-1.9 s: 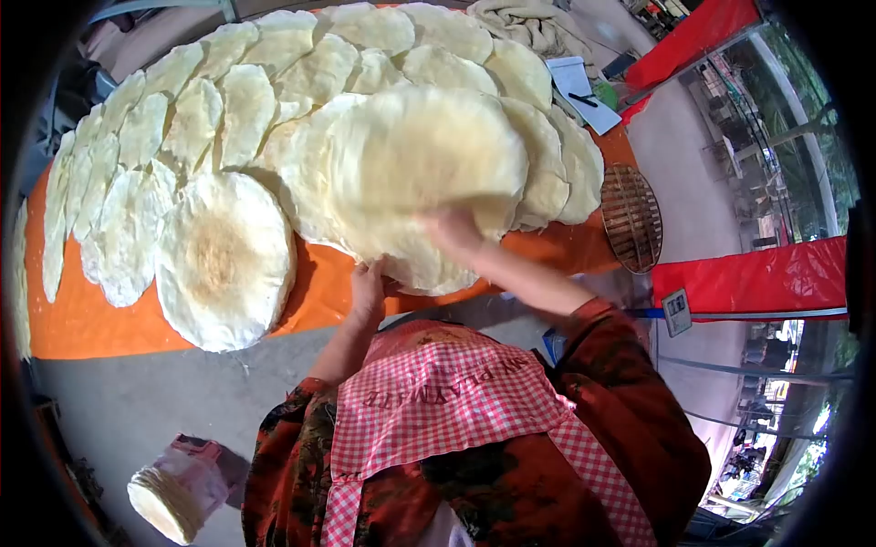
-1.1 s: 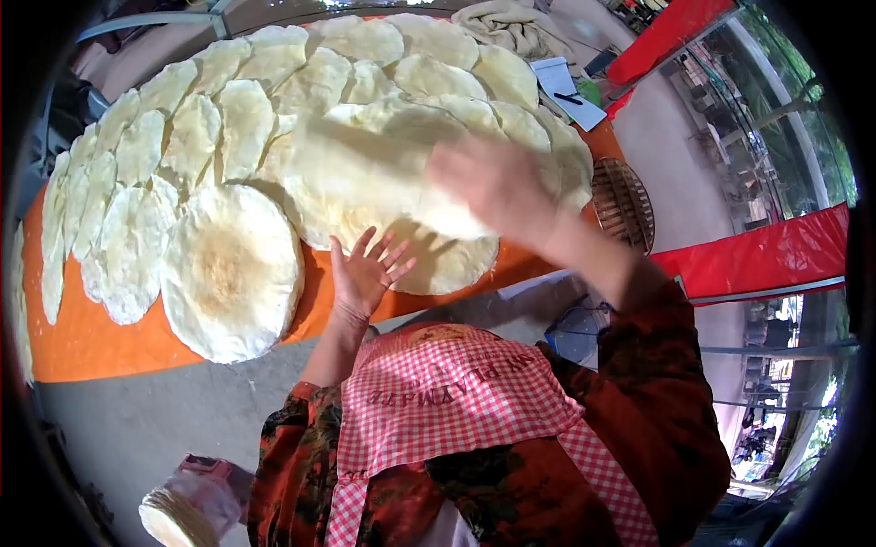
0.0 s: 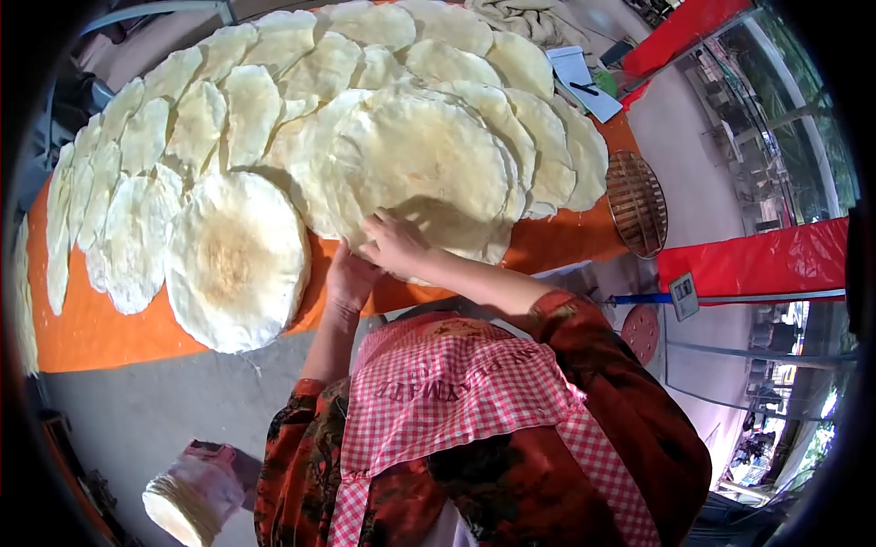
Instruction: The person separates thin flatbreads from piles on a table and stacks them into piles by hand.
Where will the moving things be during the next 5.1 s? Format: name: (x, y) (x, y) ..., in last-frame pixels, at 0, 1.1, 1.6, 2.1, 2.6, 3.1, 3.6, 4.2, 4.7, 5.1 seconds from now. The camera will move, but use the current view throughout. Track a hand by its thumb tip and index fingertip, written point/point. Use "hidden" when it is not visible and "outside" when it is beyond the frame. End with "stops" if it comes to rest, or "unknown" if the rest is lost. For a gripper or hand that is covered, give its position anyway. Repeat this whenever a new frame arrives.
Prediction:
bunch of thin round flatbreads: (422, 175) (412, 169) (390, 134) (407, 184) (208, 217) (233, 265) stops
bunch of thin round flatbreads: hidden hidden hidden hidden (414, 184) (414, 184) (414, 184) (441, 188) (442, 189) (433, 64)
left hand: (340, 238)/(367, 227) (366, 236)/(376, 228) (335, 219)/(348, 204) (355, 211)/(363, 200) (146, 302)/(153, 288) (212, 335)/(197, 336) (378, 279)/(373, 266) (399, 256)/(400, 251) (426, 255)/(427, 250) (361, 214)/(391, 209)
right hand: (369, 244)/(370, 226) (345, 213)/(356, 190) (501, 98)/(491, 88) (478, 175)/(482, 162) (279, 171)/(288, 137) (276, 225)/(286, 198) (425, 283)/(421, 247) (415, 264)/(417, 234) (409, 236)/(410, 220) (461, 139)/(462, 147)

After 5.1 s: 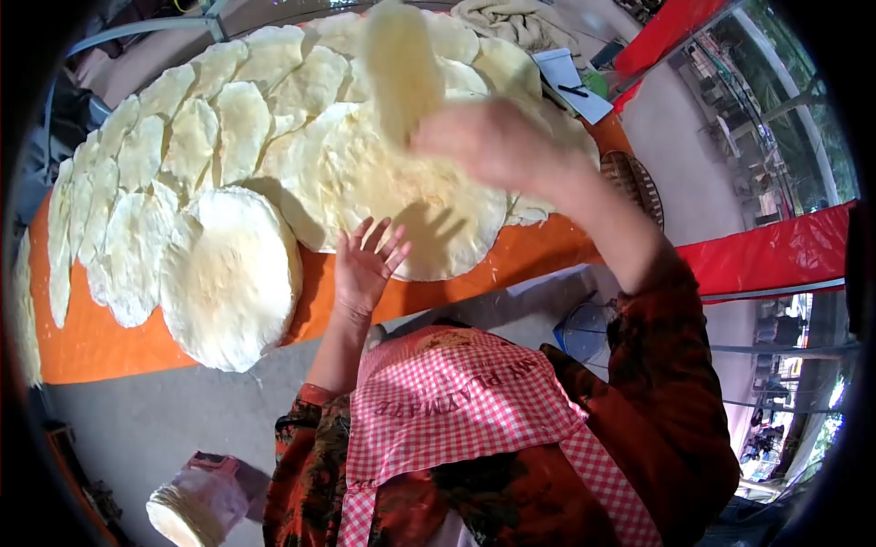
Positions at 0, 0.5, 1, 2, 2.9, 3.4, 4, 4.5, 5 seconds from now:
bunch of thin round flatbreads: (404, 75) (408, 208) (411, 204) (407, 218) (415, 176) (428, 183) stops
left hand: (345, 227)/(375, 221) (351, 245)/(372, 232) (354, 256)/(358, 254) (372, 273)/(383, 274) (355, 256)/(341, 246) (372, 254)/(371, 252) (379, 250)/(381, 239) (399, 251)/(392, 235) (396, 254)/(394, 247)
right hand: (428, 148)/(432, 157) (379, 277)/(384, 238) (432, 193)/(435, 197) (381, 282)/(373, 251) (420, 230)/(409, 219) (428, 241)/(413, 228) (412, 265)/(410, 237) (418, 258)/(411, 236) (421, 246)/(412, 240)

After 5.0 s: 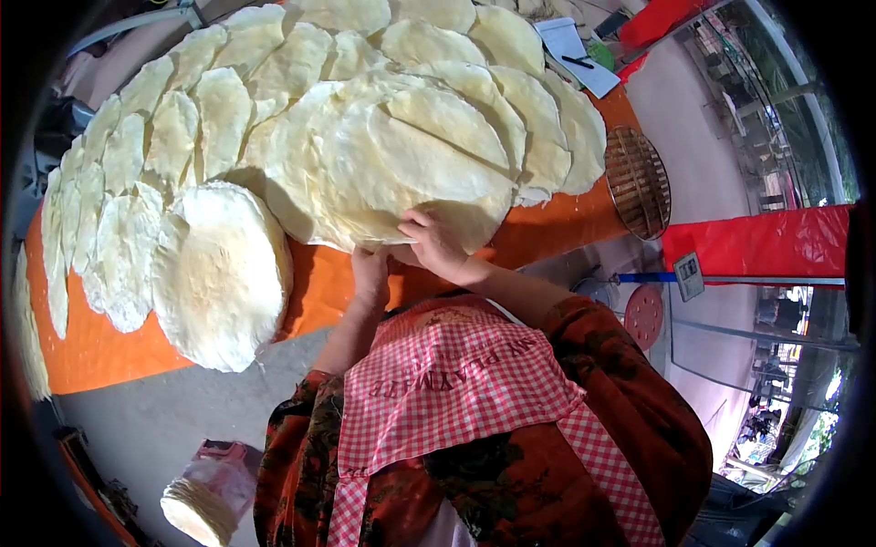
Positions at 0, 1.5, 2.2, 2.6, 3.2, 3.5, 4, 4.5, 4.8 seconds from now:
bunch of thin round flatbreads: (422, 167) (424, 123) (395, 162) (396, 160) outside (410, 148) (402, 157) (405, 160) (446, 32)
left hand: (388, 244)/(387, 236) (323, 230)/(309, 222) (345, 242)/(345, 234) (356, 235)/(352, 219) (354, 236)/(338, 228) (361, 243)/(348, 235) (364, 232)/(357, 230) (373, 220)/(368, 217) (359, 219)/(361, 217)
right hand: (415, 235)/(405, 229) (485, 106)/(481, 107) (386, 228)/(372, 213) (377, 226)/(380, 217) outside (411, 201)/(399, 199) (407, 210)/(395, 197) (395, 231)/(392, 202) outside

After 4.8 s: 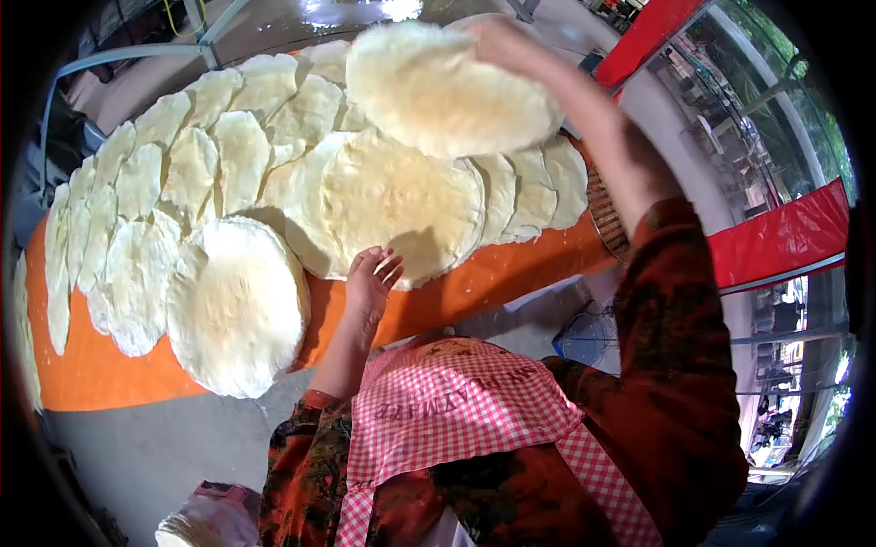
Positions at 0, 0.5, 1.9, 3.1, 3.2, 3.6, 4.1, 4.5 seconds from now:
bunch of thin round flatbreads: (452, 90) (393, 203) (394, 225) (390, 216) (392, 217) (390, 225) (395, 231) (252, 240)
left hand: (377, 252)/(379, 251) (351, 242)/(372, 239) (353, 265)/(357, 259) (343, 261)/(344, 253) (348, 262)/(347, 255) (356, 266)/(339, 255) (354, 274)/(340, 260) (169, 315)/(162, 307)
right hand: (467, 53)/(464, 47) (406, 273)/(398, 261) (458, 195)/(448, 200) (462, 191)/(455, 186) (466, 186)/(457, 185) (443, 175)/(440, 174) (449, 193)/(444, 178) (305, 170)/(300, 141)

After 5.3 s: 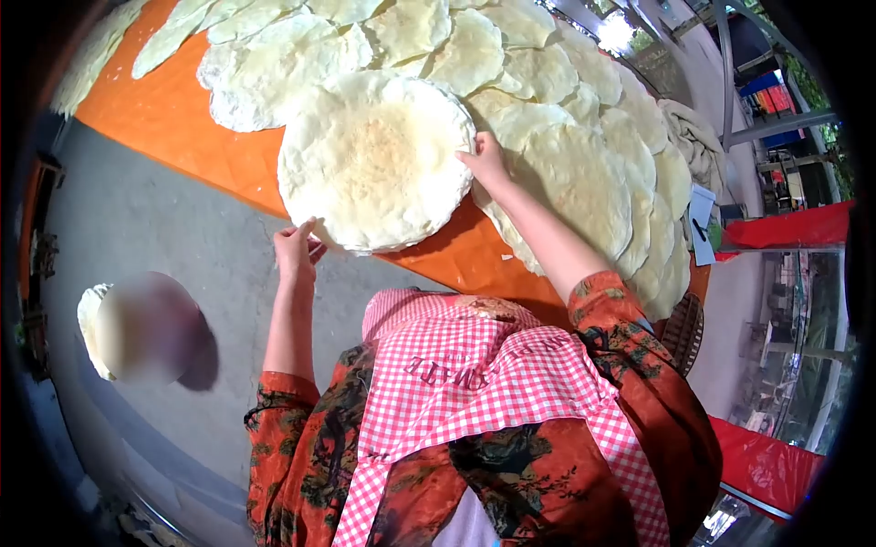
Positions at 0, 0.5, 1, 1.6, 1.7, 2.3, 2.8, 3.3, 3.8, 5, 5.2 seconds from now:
bunch of thin round flatbreads: (376, 161) (380, 142) (379, 148) (381, 156) stops
bunch of thin round flatbreads: (568, 191) (568, 191) (568, 191) (568, 191) (568, 191) (568, 191) (568, 191) (568, 191) (573, 191) (567, 184) (632, 136)
left hand: (311, 217)/(304, 224) (311, 173)/(309, 175) (325, 231)/(316, 229) (325, 228)/(314, 231) (315, 225)/(306, 229) (328, 137)/(308, 110) (352, 124)/(346, 96) (524, 226)/(512, 212) (531, 231)/(526, 230) (551, 232)/(552, 224) (523, 221)/(508, 208)
right hand: (456, 151)/(472, 141) (469, 197)/(442, 205) (454, 155)/(453, 136) (458, 166)/(466, 160) (459, 164)/(473, 158) (433, 153)/(447, 107) (512, 164)/(519, 144) (568, 254)/(570, 238) (593, 226)/(592, 230) (611, 205)/(606, 206) (694, 168)/(689, 157)

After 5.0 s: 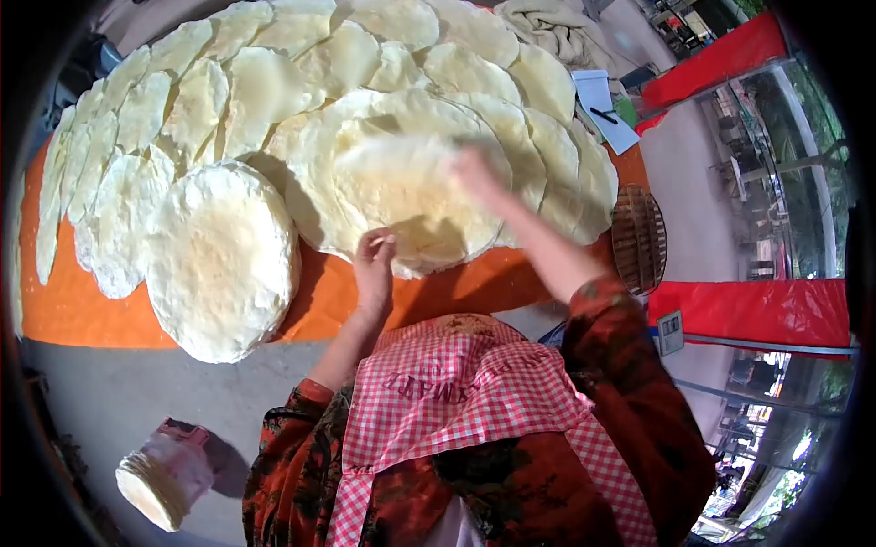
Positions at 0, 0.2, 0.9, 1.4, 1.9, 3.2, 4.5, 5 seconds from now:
bunch of thin round flatbreads: (411, 161) (437, 73) (423, 166) (422, 162) (522, 12) (417, 28) (381, 163) (379, 169)
left hand: (389, 242)/(388, 232) (363, 242)/(346, 235) (376, 231)/(366, 230) (391, 233)/(384, 220) (389, 237)/(366, 219) (325, 248)/(324, 249) (353, 254)/(334, 228) (349, 243)/(348, 242)
right hand: (452, 165)/(446, 170) (508, 70)/(496, 60) (426, 229)/(418, 216) (416, 223)/(414, 212) outside (461, 67)/(449, 62) (369, 225)/(377, 218) (368, 248)/(362, 212)

